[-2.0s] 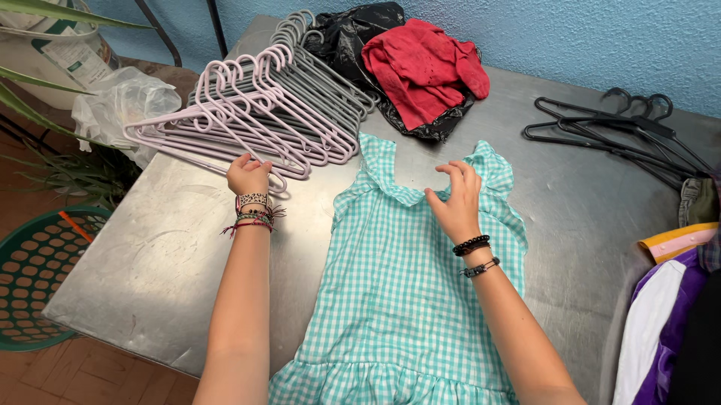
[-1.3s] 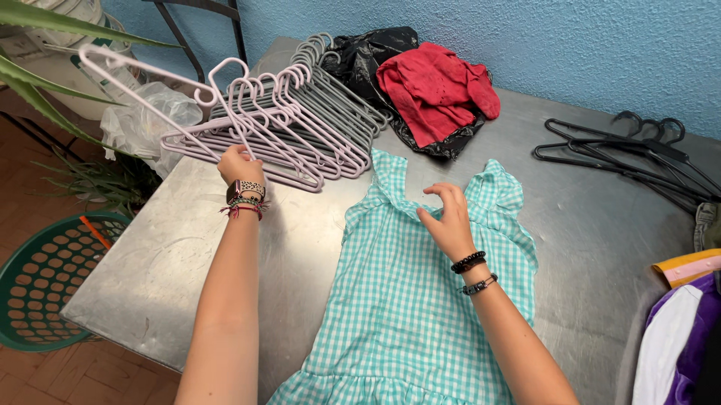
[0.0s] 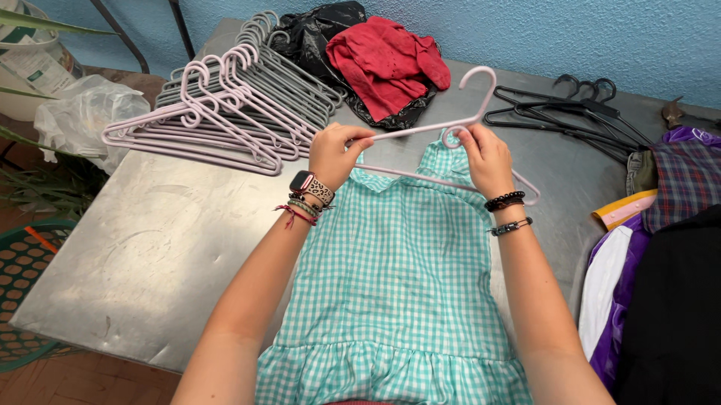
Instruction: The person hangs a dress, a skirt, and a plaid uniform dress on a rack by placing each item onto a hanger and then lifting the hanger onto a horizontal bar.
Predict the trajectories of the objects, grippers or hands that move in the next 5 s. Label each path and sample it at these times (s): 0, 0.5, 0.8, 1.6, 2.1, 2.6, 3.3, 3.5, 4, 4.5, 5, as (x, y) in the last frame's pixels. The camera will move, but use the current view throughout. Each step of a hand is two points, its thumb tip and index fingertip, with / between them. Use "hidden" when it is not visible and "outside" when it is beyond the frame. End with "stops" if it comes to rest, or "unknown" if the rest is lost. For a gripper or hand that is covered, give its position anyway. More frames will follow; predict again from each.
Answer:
pink plastic hanger: (447, 155) (473, 164) (437, 165) (422, 157) (382, 151) (354, 128) (319, 149) (309, 151) (313, 164) (335, 151) (353, 126)
teal gingham dress: (394, 287) (394, 287) (399, 278) (389, 275) (388, 276) (390, 269) (386, 277) (385, 283) (384, 285) (387, 275) (397, 286)
left hand: (374, 140)/(373, 136) (346, 164)/(332, 165) (343, 162)/(332, 161) (327, 139)/(323, 134) (336, 150)/(331, 132) (321, 127)/(318, 125) (283, 144)/(279, 149) (273, 151)/(271, 156) (275, 169)/(276, 174) (297, 151)/(299, 156) (302, 126)/(306, 132)
right hand: (459, 131)/(458, 135) (484, 140)/(483, 146) (450, 142)/(446, 146) (434, 135)/(429, 139) (392, 127)/(388, 132) (457, 95)/(443, 102) (422, 142)/(425, 153) (399, 169)/(412, 158) (438, 171)/(429, 151) (457, 146)/(452, 113) (474, 113)/(489, 77)

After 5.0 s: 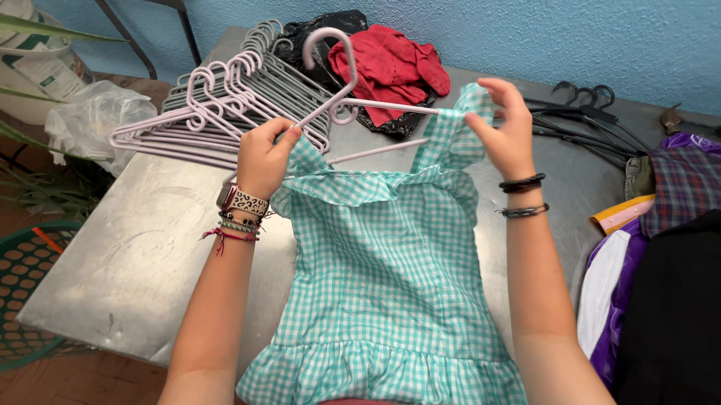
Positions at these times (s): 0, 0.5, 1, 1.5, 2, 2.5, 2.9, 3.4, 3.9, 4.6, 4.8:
pink plastic hanger: (347, 128) (296, 171) (115, 300) outside outside outside outside outside hidden hidden hidden
teal gingham dress: (385, 281) (375, 326) outside outside outside outside outside outside outside outside hidden
left hand: (297, 128)/(301, 134) (230, 189)/(227, 185) (21, 371)/(4, 373) outside outside outside outside outside outside outside unknown
right hand: (464, 116)/(477, 81) (346, 141)/(350, 140) (154, 263)/(168, 257) outside outside outside outside outside unknown

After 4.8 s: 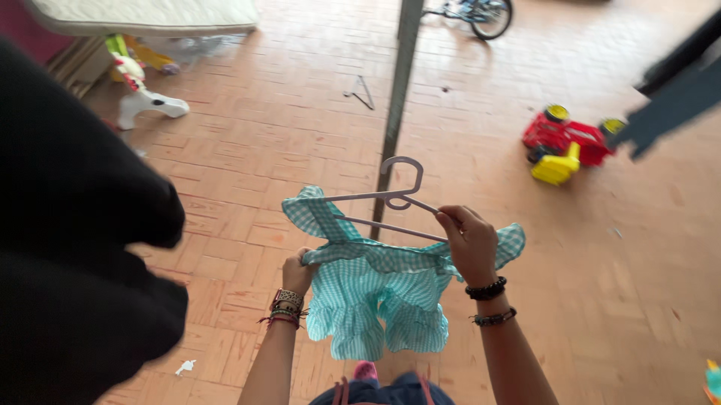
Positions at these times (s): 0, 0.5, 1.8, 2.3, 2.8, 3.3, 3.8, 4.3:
pink plastic hanger: (398, 211) (304, 100) outside outside outside outside outside outside
teal gingham dress: (377, 292) (322, 207) (237, 74) (253, 24) outside outside outside outside
left hand: (323, 261)/(319, 257) (258, 196)/(253, 191) (184, 35)/(172, 23) outside outside outside outside outside
right hand: (439, 212)/(439, 212) (333, 89)/(334, 91) outside outside outside outside outside outside

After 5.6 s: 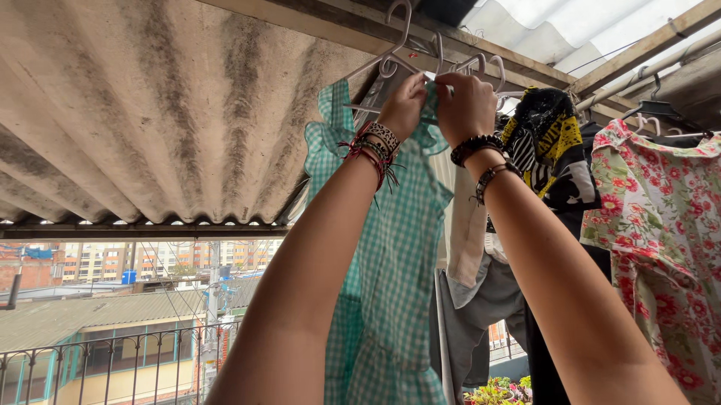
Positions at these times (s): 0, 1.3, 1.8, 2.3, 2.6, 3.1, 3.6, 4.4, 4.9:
pink plastic hanger: (389, 85) (396, 90) (406, 86) hidden hidden hidden hidden hidden hidden
teal gingham dress: (389, 270) (391, 273) (439, 283) (439, 283) (439, 283) (439, 283) hidden hidden hidden
left hand: (426, 89)/(425, 71) (433, 114)/(431, 99) (462, 136)/(435, 114) (485, 228)/(453, 192) (525, 380)/(507, 317) outside unknown
right hand: (440, 84)/(434, 80) (447, 98)/(440, 90) (472, 102)/(486, 59) (485, 203)/(536, 154) (523, 355)/(525, 324) outside unknown

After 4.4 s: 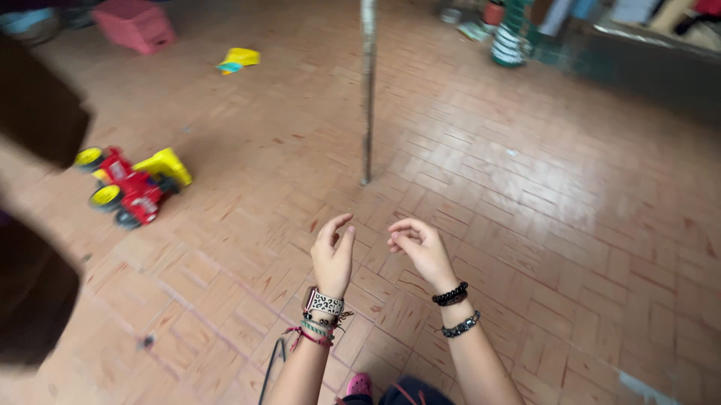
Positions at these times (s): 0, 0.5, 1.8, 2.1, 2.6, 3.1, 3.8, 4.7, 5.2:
left hand: (351, 228)/(351, 214) (436, 146)/(442, 139) (457, 12)/(460, 9) outside outside outside outside outside outside
right hand: (393, 236)/(388, 228) (476, 145)/(471, 142) outside outside outside outside outside outside outside

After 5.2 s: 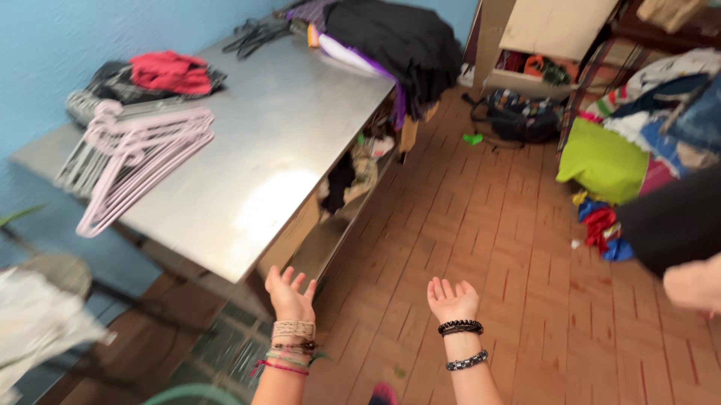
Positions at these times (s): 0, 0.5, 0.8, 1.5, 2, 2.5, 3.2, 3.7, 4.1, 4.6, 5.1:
black skirt: (397, 43) (397, 43) (397, 43) (397, 43) (397, 43) (394, 40) (399, 40) (401, 17) (418, 11) (432, 34) (441, 44)
left hand: (272, 271)/(275, 269) (354, 166)/(359, 164) (360, 114)/(364, 113) (345, 53)/(346, 57) (324, 25)/(311, 13) (336, 18)/(333, 20) (352, 13)/(346, 7) (333, 9)/(328, 4) (350, 16)/(344, 4) (379, 45)/(381, 43) (392, 47)/(392, 47)
right hand: (463, 284)/(458, 284) (448, 187)/(446, 185) (440, 129)/(436, 127) (419, 35)/(416, 36) (411, 17)/(409, 20) outside (373, 4)/(365, 1) outside outside outside (433, 4)/(421, 9)

